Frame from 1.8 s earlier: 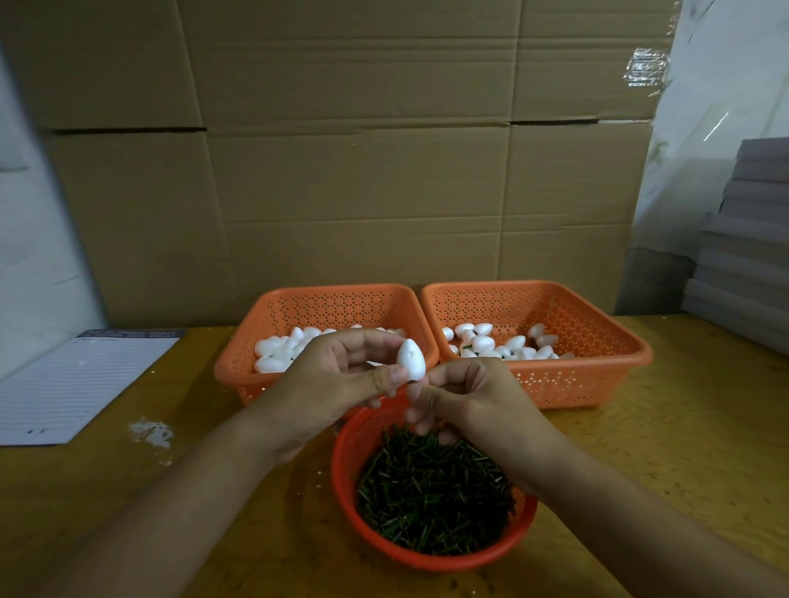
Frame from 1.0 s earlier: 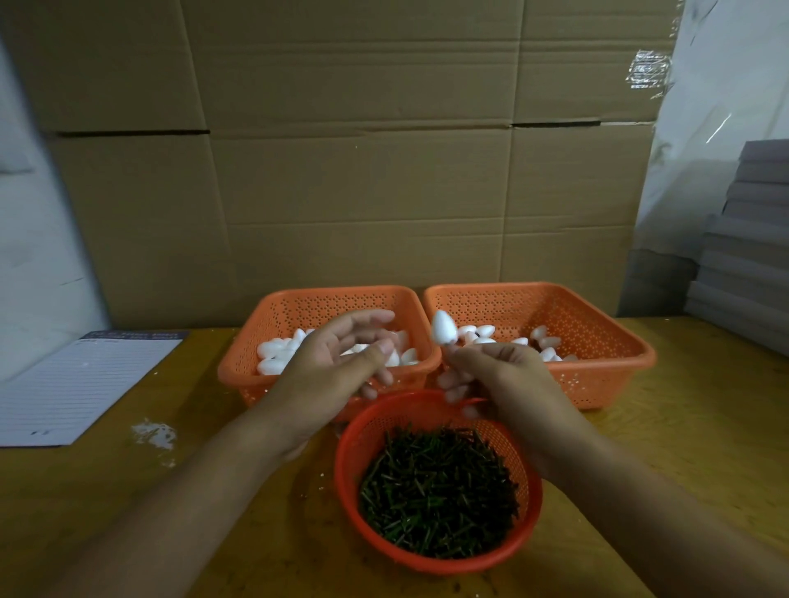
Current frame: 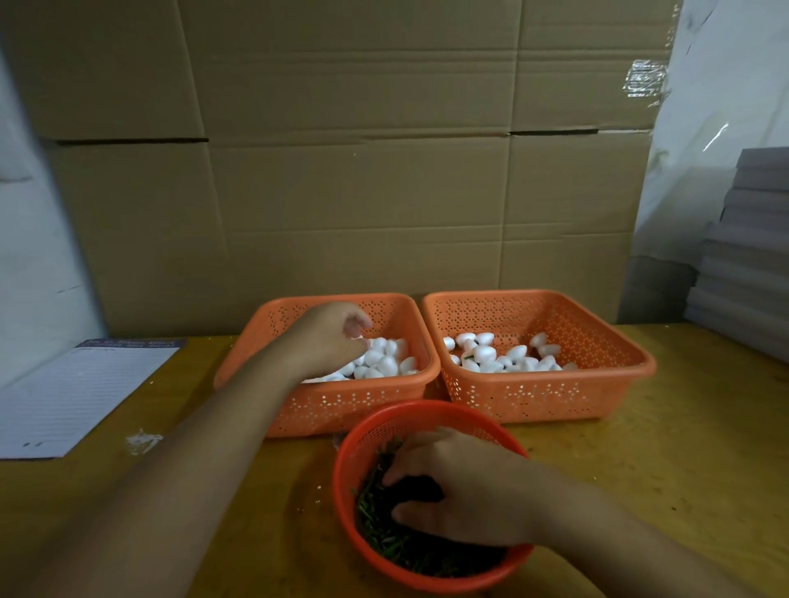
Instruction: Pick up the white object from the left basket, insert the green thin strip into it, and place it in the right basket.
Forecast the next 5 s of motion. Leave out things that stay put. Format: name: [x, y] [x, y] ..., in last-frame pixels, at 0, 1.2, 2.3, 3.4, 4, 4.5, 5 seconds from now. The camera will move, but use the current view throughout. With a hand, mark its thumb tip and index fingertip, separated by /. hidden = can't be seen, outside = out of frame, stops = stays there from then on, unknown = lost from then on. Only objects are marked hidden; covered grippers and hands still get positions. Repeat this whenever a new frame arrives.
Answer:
white foam egg-shaped bud: hidden [386, 335] [391, 370] [398, 370] [392, 367] stops
left hand: [367, 339]/[376, 325] [392, 339]/[401, 331] [393, 379]/[406, 351] [399, 361]/[408, 362] [397, 361]/[409, 354] stops
right hand: [391, 504]/[373, 469] [394, 508]/[376, 474] [393, 508]/[377, 472] [412, 452]/[396, 447] [417, 411]/[409, 420] [409, 475]/[394, 476] [404, 442]/[394, 447]

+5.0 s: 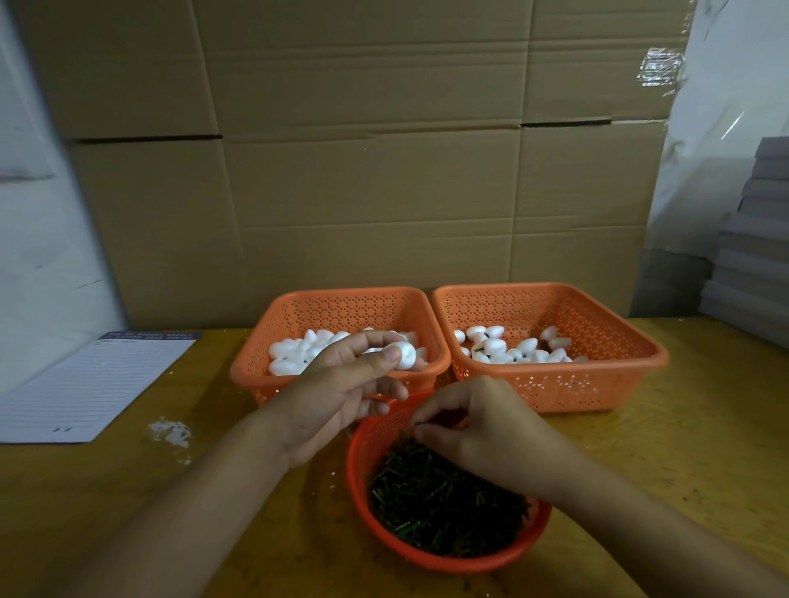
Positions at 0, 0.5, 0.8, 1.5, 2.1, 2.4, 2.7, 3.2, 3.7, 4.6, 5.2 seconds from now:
white foam egg-shaped bud: [402, 355] [400, 350] [400, 350] [404, 358] [404, 362] [410, 369] [411, 370] [411, 362] [423, 355] [424, 354] [418, 352]
thin green stem: [408, 430] [414, 400] [430, 372] [431, 358] [429, 366] [432, 373] [431, 376] hidden hidden hidden hidden
left hand: [408, 347]/[419, 338] [405, 344]/[419, 338] [402, 345]/[417, 338] [411, 369]/[416, 348] [414, 371]/[418, 350] [424, 382]/[424, 361] [425, 383]/[426, 364] [421, 375]/[423, 352] [431, 371]/[419, 344] [418, 362]/[432, 337] [422, 361]/[427, 340]
right hand: [415, 430]/[406, 434] [425, 405]/[415, 403] [442, 378]/[426, 366] [445, 358]/[438, 359] [439, 368]/[432, 367] [435, 372]/[426, 374] [432, 373]/[429, 376] [428, 380]/[416, 388] [421, 380]/[417, 395] stops

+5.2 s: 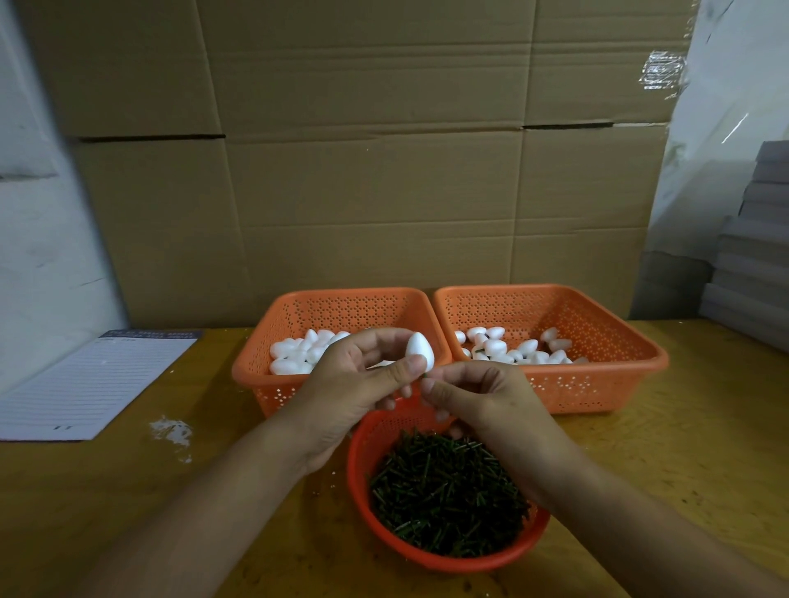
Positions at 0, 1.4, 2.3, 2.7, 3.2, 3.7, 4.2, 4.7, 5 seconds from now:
white foam egg-shaped bud: [419, 353] [465, 316] hidden hidden hidden hidden hidden hidden hidden
white foam egg-shaped bud: hidden hidden hidden hidden hidden [385, 368] [403, 353] [410, 372] [409, 374]
left hand: [423, 362]/[429, 341] [398, 330]/[402, 312] [316, 318]/[331, 307] [299, 369]/[311, 346] [303, 359]/[323, 343] [392, 373]/[409, 338] [405, 371]/[411, 326] [409, 395]/[428, 360] [410, 397]/[425, 366]
right hand: [423, 385]/[414, 392] [465, 343]/[460, 363] [387, 509]/[372, 463] [390, 508]/[371, 462] [391, 506]/[374, 462] stops

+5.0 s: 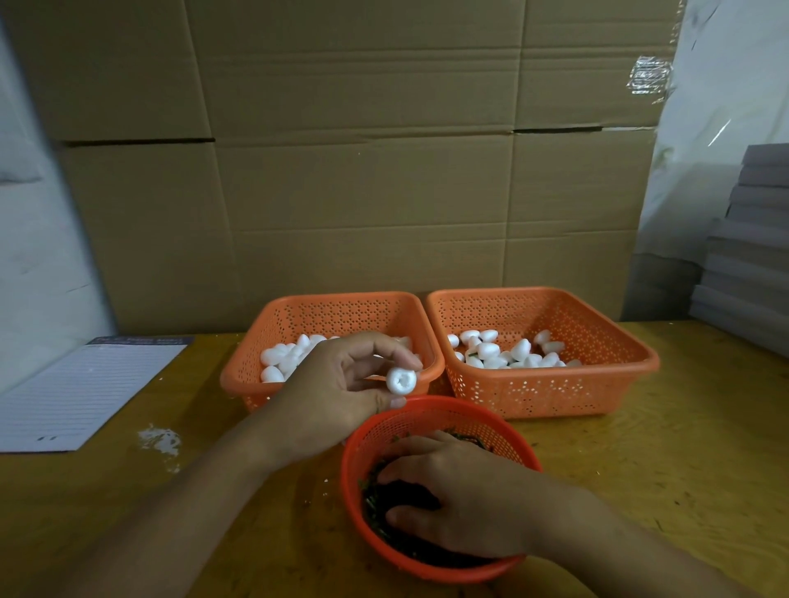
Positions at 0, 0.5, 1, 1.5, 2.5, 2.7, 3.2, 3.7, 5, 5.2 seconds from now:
white foam egg-shaped bud: [401, 380] [401, 365] [401, 374] [400, 367] [392, 355] [398, 356] stops
left hand: [402, 403]/[417, 372] [413, 381]/[427, 351] [418, 389]/[404, 360] [410, 368]/[428, 355] [402, 349]/[410, 336] [398, 342]/[414, 338] [400, 345]/[412, 340] [396, 348]/[413, 340] [401, 360]/[412, 342] [397, 353]/[411, 345]
right hand: [386, 510]/[370, 469] [385, 509]/[368, 469] [386, 511]/[368, 473] [384, 511]/[368, 469] [416, 469]/[398, 471] [418, 469]/[413, 487] [412, 466]/[387, 470] [411, 452]/[393, 449] [411, 448]/[393, 453] [413, 425]/[409, 441]

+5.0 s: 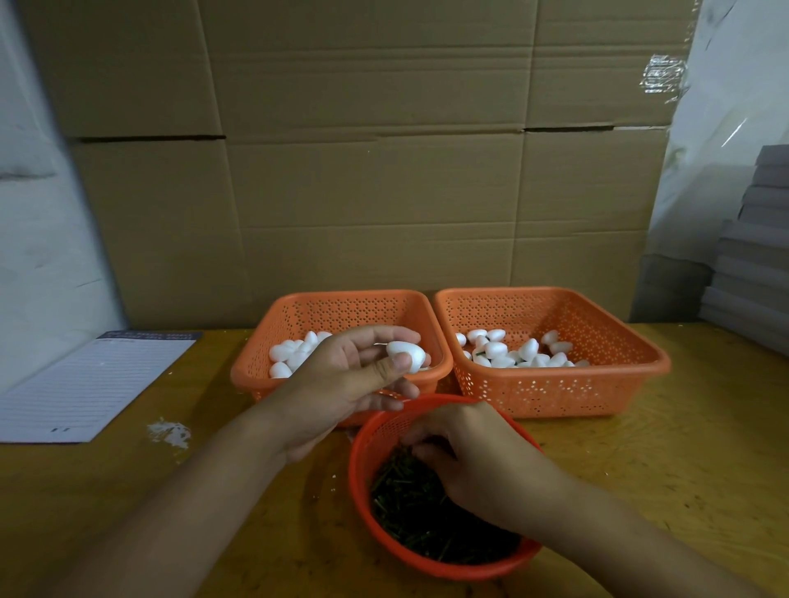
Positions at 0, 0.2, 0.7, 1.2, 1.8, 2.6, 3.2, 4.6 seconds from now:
white foam egg-shaped bud: [407, 356] [409, 355] [407, 359] [405, 356] [411, 368] [420, 372] [420, 375] [428, 364]
thin green stem: hidden hidden [423, 381] [432, 361] [436, 365] [442, 369] [442, 373] hidden
left hand: [411, 357]/[421, 339] [407, 350]/[421, 343] [411, 362]/[420, 346] [409, 356]/[419, 342] [421, 373]/[419, 356] [429, 378]/[426, 360] [430, 380]/[426, 362] [426, 373]/[429, 350]
right hand: [419, 445]/[401, 449] [422, 422]/[418, 437] [435, 384]/[429, 395] [449, 361]/[443, 379] [448, 357]/[441, 374] [448, 356]/[444, 389] [446, 356]/[446, 397] [420, 388]/[423, 415]

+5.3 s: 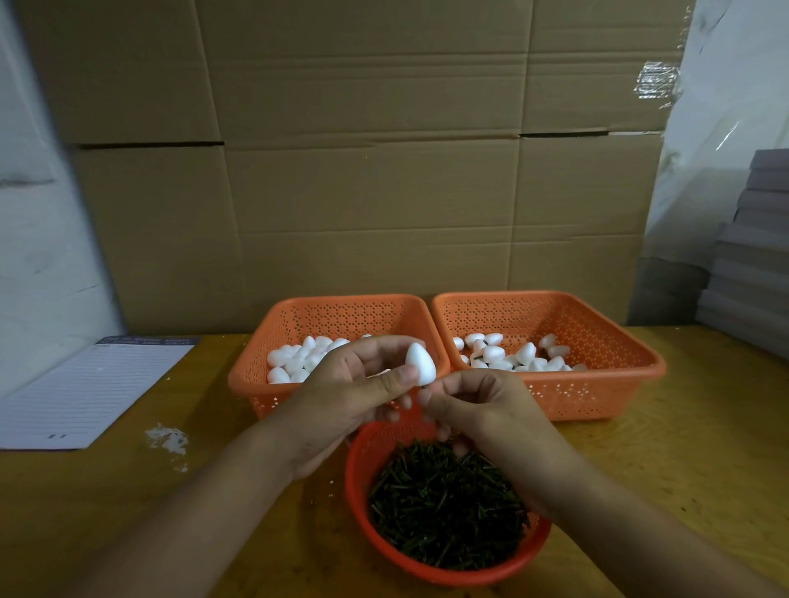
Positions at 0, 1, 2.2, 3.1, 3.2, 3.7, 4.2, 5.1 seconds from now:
white foam egg-shaped bud: [420, 365] [422, 367] hidden [502, 360] stops
white foam egg-shaped bud: hidden hidden hidden hidden hidden hidden [386, 327] [404, 381]
left hand: [423, 372]/[432, 349] [426, 379]/[427, 350] [347, 333]/[358, 316] [374, 341]/[383, 327] [381, 348]/[385, 335] [404, 373]/[397, 364] [392, 322]/[399, 315] [408, 386]/[412, 362]
right hand: [415, 395]/[414, 409] [415, 390]/[418, 416] [487, 358]/[472, 354] [395, 525]/[379, 468] [396, 525]/[380, 469] [394, 519]/[376, 467] [395, 520]/[378, 467] [426, 470]/[402, 458]

